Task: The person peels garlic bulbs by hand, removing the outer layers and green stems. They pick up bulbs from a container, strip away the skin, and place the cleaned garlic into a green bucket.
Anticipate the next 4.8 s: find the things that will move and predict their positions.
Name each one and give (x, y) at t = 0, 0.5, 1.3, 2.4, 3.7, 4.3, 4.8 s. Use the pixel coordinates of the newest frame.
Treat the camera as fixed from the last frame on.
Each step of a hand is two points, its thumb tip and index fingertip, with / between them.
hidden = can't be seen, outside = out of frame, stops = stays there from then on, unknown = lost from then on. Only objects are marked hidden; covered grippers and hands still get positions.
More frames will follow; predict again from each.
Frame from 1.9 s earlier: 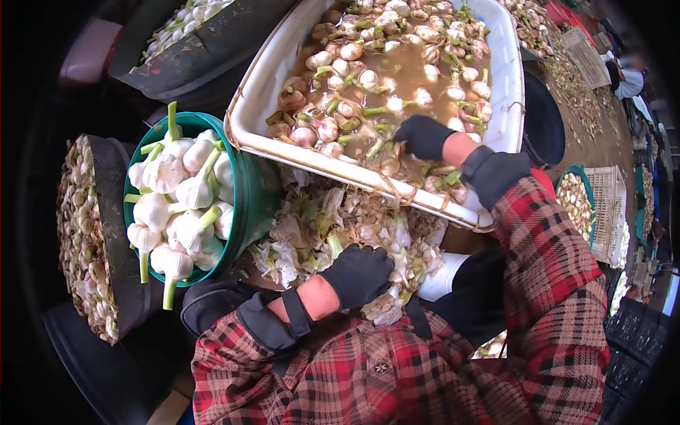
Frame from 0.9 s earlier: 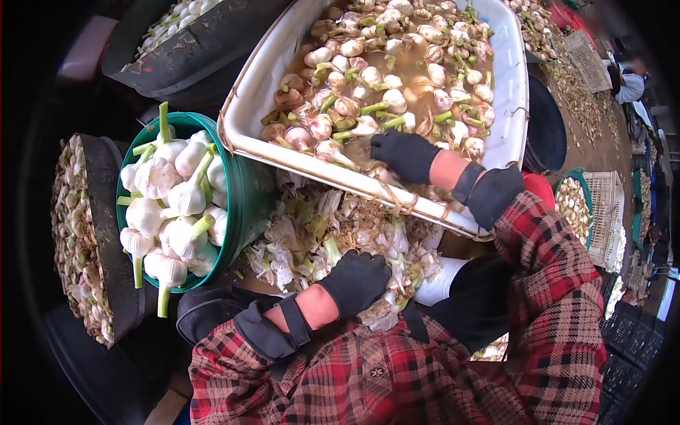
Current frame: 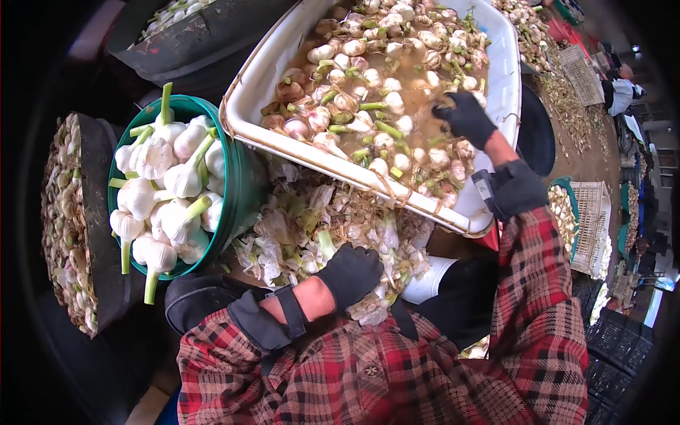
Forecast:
garlic bulb with green stem: hidden hidden hidden hidden (308, 109) (315, 134) (315, 145)
clump of wet brown garlic skins: (440, 108) (498, 195) hidden hidden hidden hidden hidden
left hand: (367, 280)/(368, 270) (369, 286)/(368, 278) (369, 287)/(365, 278) (368, 294)/(354, 283) (351, 248)/(348, 239) (302, 129)/(315, 131) (325, 160)/(310, 123)
right hand: (434, 113)/(434, 106) (521, 212)/(466, 120) (431, 171)/(423, 166) (431, 278)/(420, 266) (305, 120)/(317, 105) (333, 149)/(324, 104) (342, 160)/(344, 136)

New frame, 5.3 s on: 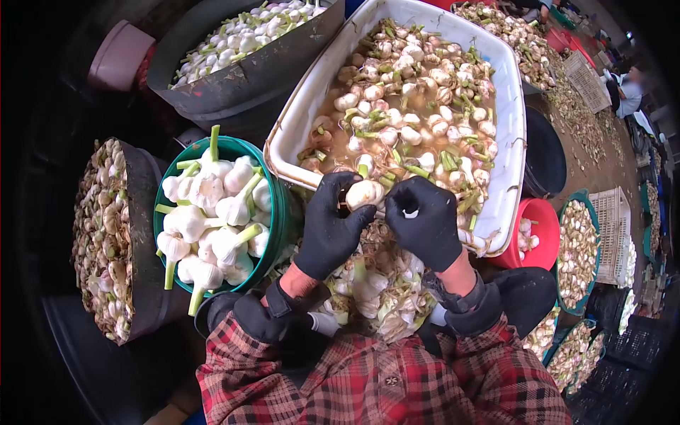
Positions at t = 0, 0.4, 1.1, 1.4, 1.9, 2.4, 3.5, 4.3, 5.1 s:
garlic bulb with green stem: (363, 195) (374, 196) (377, 208) (383, 214) (381, 215) (379, 224) (394, 249) (384, 224) (372, 204)
left hand: (368, 208)/(360, 178) (366, 201)/(374, 175) (382, 216)/(381, 192) (384, 217)/(387, 198) (383, 218)/(387, 200) (390, 238)/(388, 205) (398, 270)/(397, 228) (401, 244)/(384, 201) (369, 212)/(375, 184)
right hand: (393, 200)/(398, 200) (430, 193)/(424, 182) (401, 212)/(400, 207) (401, 220)/(406, 209) (399, 223)/(400, 216) (400, 222)/(403, 218) (411, 230)/(415, 228) (400, 235)/(403, 231) (428, 238)/(429, 231)

